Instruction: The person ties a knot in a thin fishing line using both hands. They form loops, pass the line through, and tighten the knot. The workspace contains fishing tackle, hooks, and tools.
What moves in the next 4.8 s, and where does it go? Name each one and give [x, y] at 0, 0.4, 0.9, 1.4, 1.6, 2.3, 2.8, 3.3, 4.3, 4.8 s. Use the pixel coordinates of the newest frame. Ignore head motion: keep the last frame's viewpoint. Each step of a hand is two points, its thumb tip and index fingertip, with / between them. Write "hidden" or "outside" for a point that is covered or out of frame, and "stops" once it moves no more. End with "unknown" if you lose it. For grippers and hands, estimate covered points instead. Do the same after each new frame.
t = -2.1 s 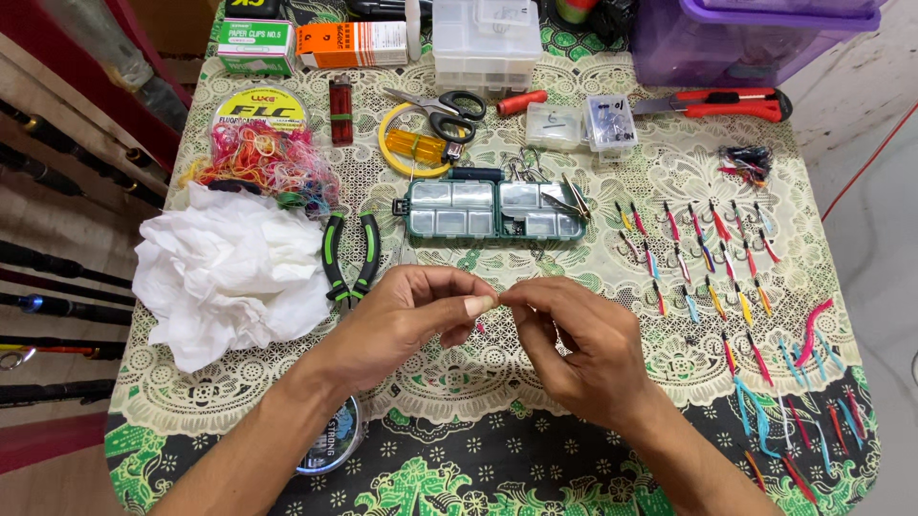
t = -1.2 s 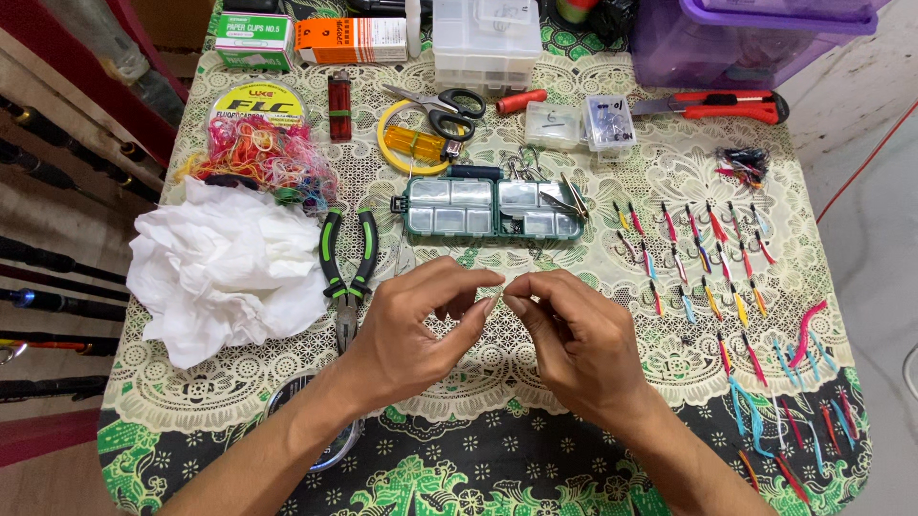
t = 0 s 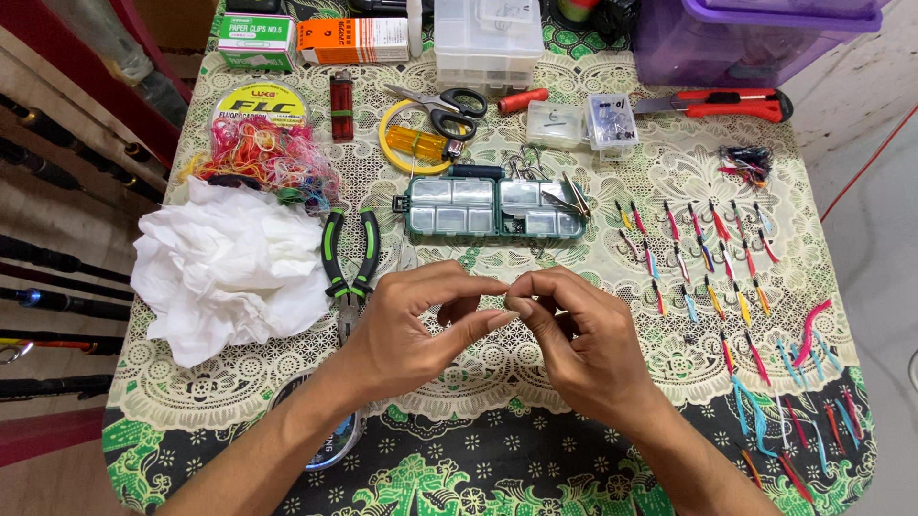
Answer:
small metal fishing hook: [514, 310] hidden hidden hidden [500, 291] hidden hidden hidden hidden hidden
left hand: [505, 322]/[508, 290] [497, 310]/[502, 304] [499, 312]/[504, 316] [493, 304]/[509, 315] [490, 300]/[498, 316] [498, 305]/[501, 325] [491, 296]/[490, 320] [493, 298]/[494, 319] [495, 312]/[505, 297] [484, 302]/[498, 286]
right hand: [514, 305]/[509, 299] [507, 311]/[502, 312] [511, 315]/[497, 313] [506, 316]/[502, 308] [512, 316]/[511, 313] [510, 312]/[506, 298] [506, 314]/[501, 310] [505, 311]/[506, 302] [515, 307]/[514, 301] [538, 294]/[504, 269]

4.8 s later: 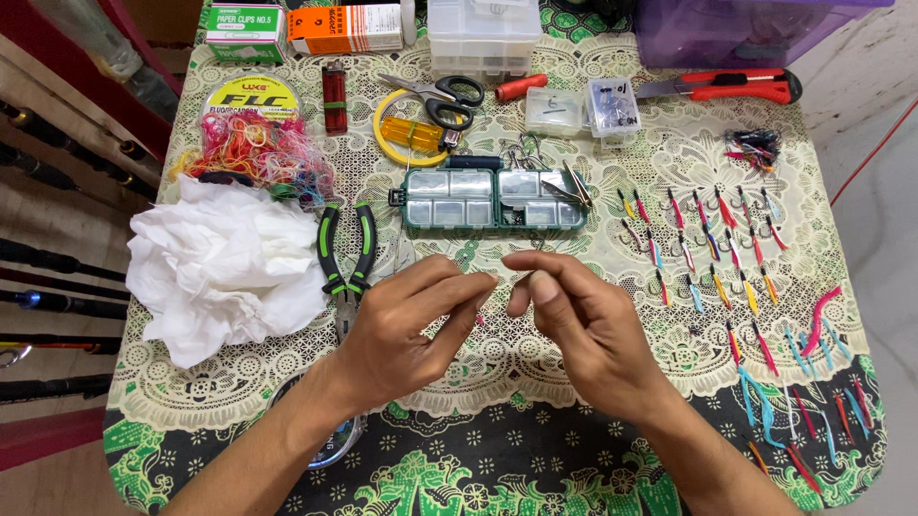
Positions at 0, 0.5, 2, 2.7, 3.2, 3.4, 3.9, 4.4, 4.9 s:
left hand: [480, 298]/[494, 281] [488, 300]/[504, 278] [482, 285]/[497, 275] [484, 289]/[503, 280] [486, 287]/[505, 278] [487, 289]/[507, 276] [482, 291]/[516, 282] [486, 301]/[519, 291] [496, 299]/[520, 293]
right hand: [535, 289]/[501, 263] [523, 283]/[486, 298] [502, 294]/[493, 289] [499, 302]/[489, 302] [504, 294]/[494, 294] [505, 289]/[495, 286] [522, 287]/[499, 287] [514, 279]/[501, 284] [528, 270]/[514, 272]

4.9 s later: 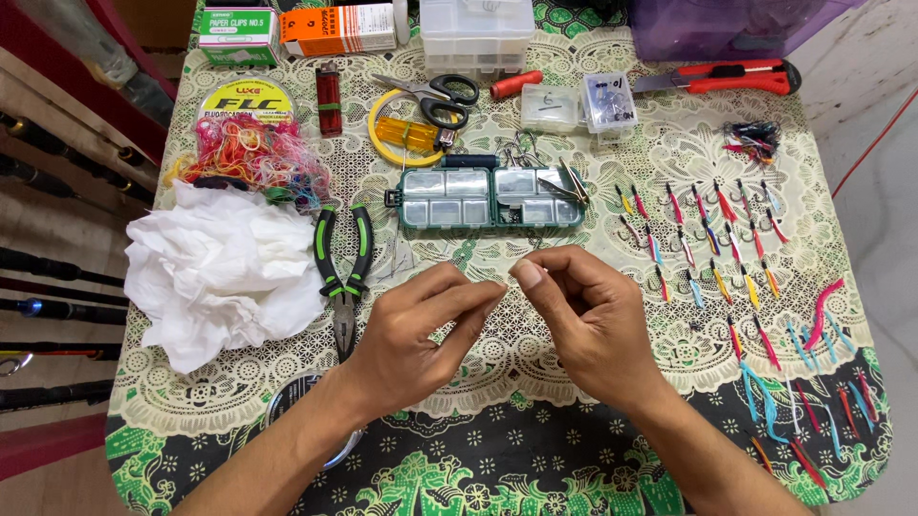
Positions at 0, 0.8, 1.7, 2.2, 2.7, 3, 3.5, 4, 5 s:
thin clear fishing line: [509, 280] [513, 276] [488, 285] [485, 280] [490, 276] [491, 277] [496, 284] stops
left hand: [491, 298]/[515, 292] [495, 305]/[513, 283] [474, 283]/[486, 284] [466, 270]/[481, 273] [470, 273]/[481, 278] [470, 275]/[482, 279] [472, 279]/[484, 283] stops
right hand: [523, 269]/[509, 270] [532, 267]/[521, 267] [500, 305]/[486, 298] [506, 305]/[491, 301] [509, 295]/[496, 292] [511, 287]/[502, 285] [515, 301]/[502, 298] [515, 314]/[510, 315] [518, 319]/[513, 317]

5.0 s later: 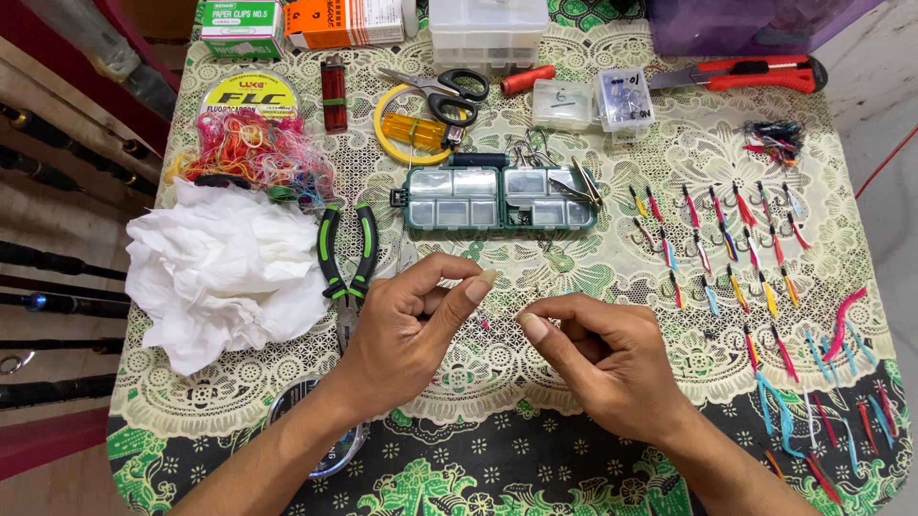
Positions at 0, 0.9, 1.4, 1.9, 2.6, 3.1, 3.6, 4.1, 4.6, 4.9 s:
left hand: [482, 289]/[489, 297] [484, 294]/[491, 299] [487, 291]/[491, 295] [489, 299]/[495, 296] [474, 316]/[481, 314] [491, 308]/[491, 305] [486, 300]/[490, 297] [480, 296]/[488, 294] stops
right hand: [527, 329]/[522, 326] [535, 328]/[529, 328] [537, 322]/[529, 326] [524, 332]/[519, 331] [529, 326]/[525, 324] [544, 318]/[540, 309] [554, 312]/[551, 310] [559, 311]/[560, 311] [554, 318]/[548, 306] [556, 315]/[549, 305]

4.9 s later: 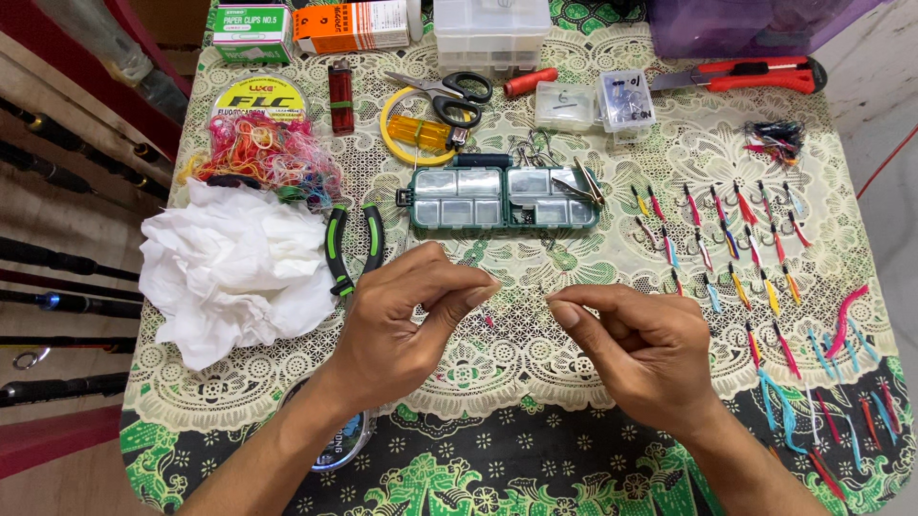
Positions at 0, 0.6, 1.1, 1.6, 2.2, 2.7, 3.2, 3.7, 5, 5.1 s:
thin clear fishing line: [524, 292] [522, 289] [522, 288] [525, 274] [497, 257] [494, 266] [492, 280] stops
left hand: [483, 293]/[493, 285] [476, 290]/[486, 283] [477, 289]/[483, 281] [473, 280]/[473, 291] [416, 243]/[420, 268] [395, 228]/[398, 255] [387, 223]/[387, 254] [371, 218]/[379, 247] [350, 208]/[358, 240] [352, 211]/[357, 240]
right hand: [559, 310]/[553, 301] [568, 310]/[562, 297] [570, 306]/[566, 298] [583, 289]/[576, 286] [573, 280]/[566, 279] [570, 297]/[560, 293] [567, 304]/[560, 300] [558, 321]/[597, 357] [576, 305]/[622, 368] [579, 302]/[625, 366]

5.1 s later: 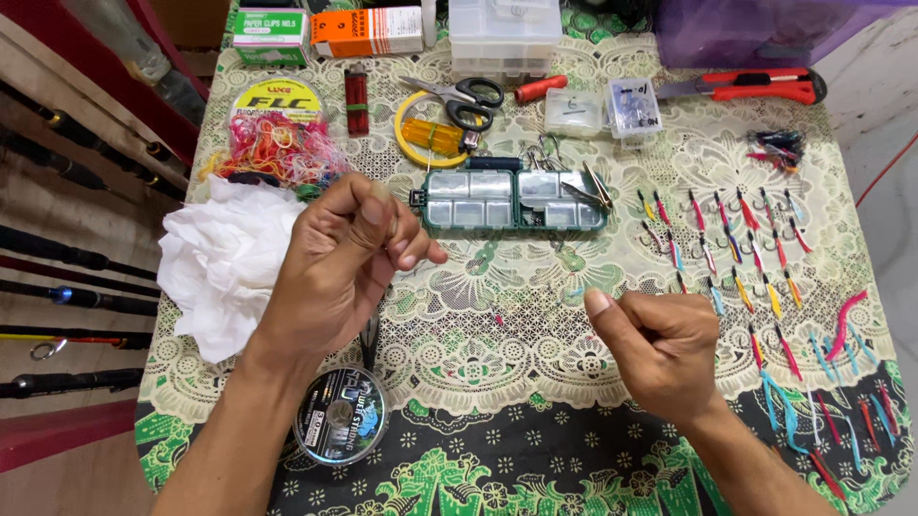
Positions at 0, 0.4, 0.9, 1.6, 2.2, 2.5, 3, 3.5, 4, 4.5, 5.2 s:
thin clear fishing line: [509, 277] [507, 275] [505, 276] [493, 278] [469, 279] [463, 285] [465, 283] [476, 258] [504, 231] [531, 240] [535, 249]
small metal fishing hook: hidden hidden hidden hidden hidden hidden hidden hidden hidden [630, 282] [608, 287]
left hand: [379, 206]/[382, 235] [375, 205]/[379, 235] [378, 208]/[376, 233] [361, 196]/[360, 229] [324, 164]/[339, 210] [335, 169]/[344, 213] [336, 167]/[337, 221] [340, 172]/[361, 208] [407, 198]/[404, 220] [449, 232]/[430, 257] [467, 260]/[458, 271]
right hand: [591, 299]/[635, 362] [590, 298]/[635, 360] [587, 297]/[635, 360] [571, 314]/[616, 368] [544, 333]/[527, 313] [532, 338]/[520, 319] [537, 331]/[525, 317] [554, 306]/[547, 290] [625, 260]/[610, 257] [635, 252]/[617, 257] [617, 241]/[597, 239]

